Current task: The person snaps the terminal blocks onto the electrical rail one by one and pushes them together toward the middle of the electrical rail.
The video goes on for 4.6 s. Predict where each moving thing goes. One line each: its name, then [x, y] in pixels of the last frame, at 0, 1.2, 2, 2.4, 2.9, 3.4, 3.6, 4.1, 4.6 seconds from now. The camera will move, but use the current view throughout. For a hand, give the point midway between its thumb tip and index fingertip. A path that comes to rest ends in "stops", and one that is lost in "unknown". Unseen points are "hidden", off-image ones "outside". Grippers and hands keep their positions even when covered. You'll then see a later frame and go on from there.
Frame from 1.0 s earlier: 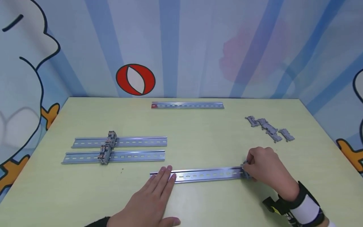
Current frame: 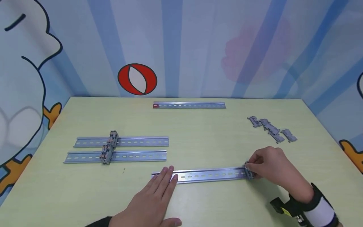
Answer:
gray terminal block: [248, 170] [207, 174] [198, 175] stops
gray terminal block: [289, 136] [289, 136] [289, 136] [289, 136] [289, 136] [289, 134] [289, 134] [290, 140] [293, 142]
right hand: [241, 163] [204, 167] [195, 167] [198, 163] [238, 129] [277, 127] [279, 132] [283, 138] [282, 140]

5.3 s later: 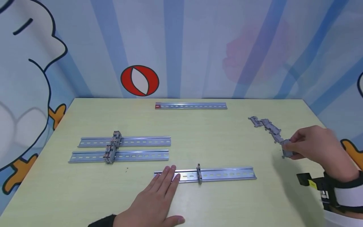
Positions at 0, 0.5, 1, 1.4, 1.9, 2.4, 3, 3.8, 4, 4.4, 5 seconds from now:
gray terminal block: [287, 149] [259, 166] [255, 170] [254, 170] [253, 171] [251, 172] [250, 171] [242, 171] [240, 171] [234, 172] [225, 172]
right hand: [276, 146] [253, 162] [249, 164] [247, 164] [247, 166] [244, 166] [244, 163] [236, 162] [234, 162] [228, 162] [220, 163]

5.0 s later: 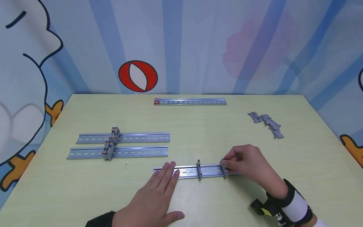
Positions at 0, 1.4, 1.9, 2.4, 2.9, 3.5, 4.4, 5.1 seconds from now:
gray terminal block: [224, 168] [208, 169] [203, 169] stops
gray terminal block: [277, 133] [277, 133] [277, 133] [277, 133] [277, 133] [276, 133] [271, 144] [269, 150]
right hand: [220, 160] [205, 161] [201, 162] [200, 163] [218, 145] [263, 134] [264, 142] [259, 146]

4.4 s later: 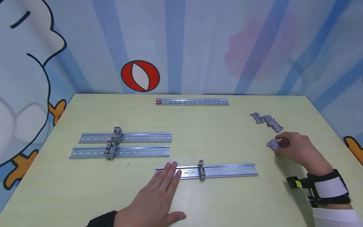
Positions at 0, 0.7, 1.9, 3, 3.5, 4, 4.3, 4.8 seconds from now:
gray terminal block: [274, 145] [272, 151] [256, 169] [253, 167] [253, 167] [253, 167] [247, 168] [242, 168]
right hand: [267, 142] [261, 147] [250, 164] [249, 161] [245, 161] [245, 159] [240, 158] [235, 159]

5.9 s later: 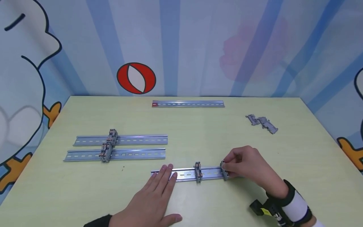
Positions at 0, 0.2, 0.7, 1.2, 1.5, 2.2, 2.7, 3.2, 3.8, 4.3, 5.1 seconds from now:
gray terminal block: [224, 170] [221, 171] [213, 172] [205, 172] [202, 172] [202, 172] stops
gray terminal block: [271, 127] [271, 127] [271, 127] [271, 127] [271, 127] [271, 127] [271, 127] [272, 132] [271, 140] [272, 141] [273, 143]
right hand: [220, 162] [217, 162] [210, 163] [202, 164] [201, 163] [214, 150] [254, 129] [262, 139] [264, 143] [255, 145] [242, 165]

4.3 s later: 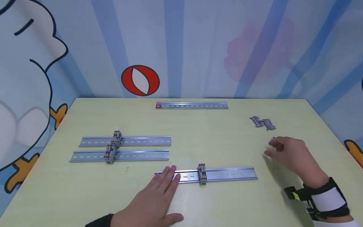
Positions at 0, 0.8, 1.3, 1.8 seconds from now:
slotted metal rail: [206, 175] [206, 178] [204, 178] [190, 160]
gray terminal block: [200, 174] [201, 176] [198, 178] [185, 158]
gray terminal block: [202, 174] [203, 176] [201, 178] [188, 157]
gray terminal block: [205, 174] [205, 176] [203, 178] [191, 157]
left hand: [181, 186] [167, 172] [163, 175] [151, 154]
right hand: [259, 147] [246, 167] [245, 165] [230, 153]

